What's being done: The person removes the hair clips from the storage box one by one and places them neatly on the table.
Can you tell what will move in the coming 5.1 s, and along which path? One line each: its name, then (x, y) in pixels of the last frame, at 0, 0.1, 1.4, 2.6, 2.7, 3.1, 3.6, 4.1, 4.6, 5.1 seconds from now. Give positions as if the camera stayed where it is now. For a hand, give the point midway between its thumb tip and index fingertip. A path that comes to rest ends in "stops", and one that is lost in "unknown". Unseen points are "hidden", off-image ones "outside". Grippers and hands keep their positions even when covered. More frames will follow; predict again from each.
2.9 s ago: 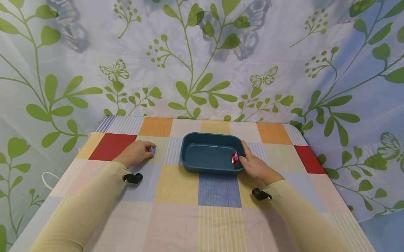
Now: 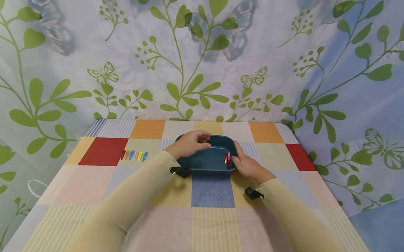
left hand: (214, 140) (216, 140) (232, 146) (231, 159) stops

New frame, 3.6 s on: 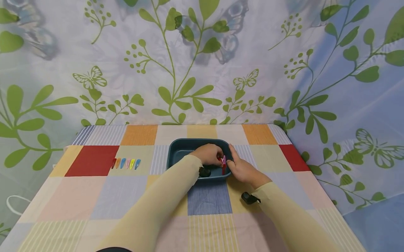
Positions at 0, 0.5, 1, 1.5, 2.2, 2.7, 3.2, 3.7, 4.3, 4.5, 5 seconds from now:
red hair clip: (223, 162) (223, 162) (223, 163) (223, 162) (222, 161) (221, 157) (221, 145) (205, 137) (162, 146) (151, 150) (143, 158)
left hand: (225, 163) (225, 163) (224, 163) (223, 163) (222, 163) (223, 159) (224, 147) (209, 143) (166, 147) (156, 153) (149, 162)

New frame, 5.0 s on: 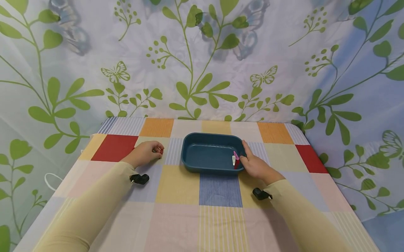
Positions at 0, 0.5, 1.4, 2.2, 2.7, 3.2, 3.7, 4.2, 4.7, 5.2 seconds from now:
left hand: (165, 154) (164, 155) (165, 154) (164, 155) (179, 138) (208, 138) (227, 143) (233, 143) (239, 153) (239, 153)

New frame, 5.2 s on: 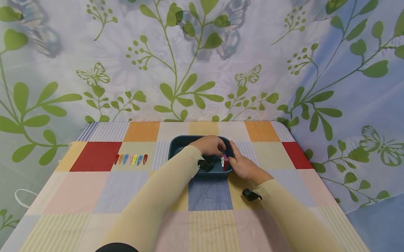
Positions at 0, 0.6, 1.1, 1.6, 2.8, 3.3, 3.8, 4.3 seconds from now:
white hair clip: (222, 162) (223, 159) (222, 159) (222, 159) (221, 158) (220, 161) (221, 153) (219, 144)
left hand: (227, 154) (228, 160) (226, 161) (226, 162) (223, 162) (222, 161) (223, 154) (223, 143)

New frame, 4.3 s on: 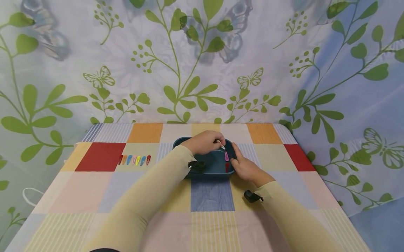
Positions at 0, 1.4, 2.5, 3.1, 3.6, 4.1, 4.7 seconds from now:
white hair clip: (222, 146) (180, 139) (165, 142) (156, 156) (154, 156) stops
left hand: (225, 145) (182, 138) (169, 145) (160, 159) stops

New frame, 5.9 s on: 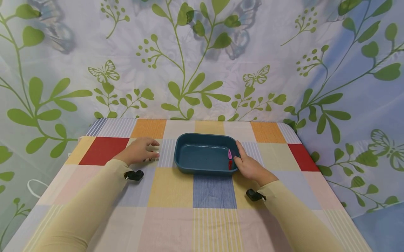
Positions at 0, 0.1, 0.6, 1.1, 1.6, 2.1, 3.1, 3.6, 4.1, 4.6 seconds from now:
left hand: (161, 151) (161, 148) (170, 139) (191, 143) (203, 147) (213, 145) (223, 146) (230, 145) (234, 149) (233, 157)

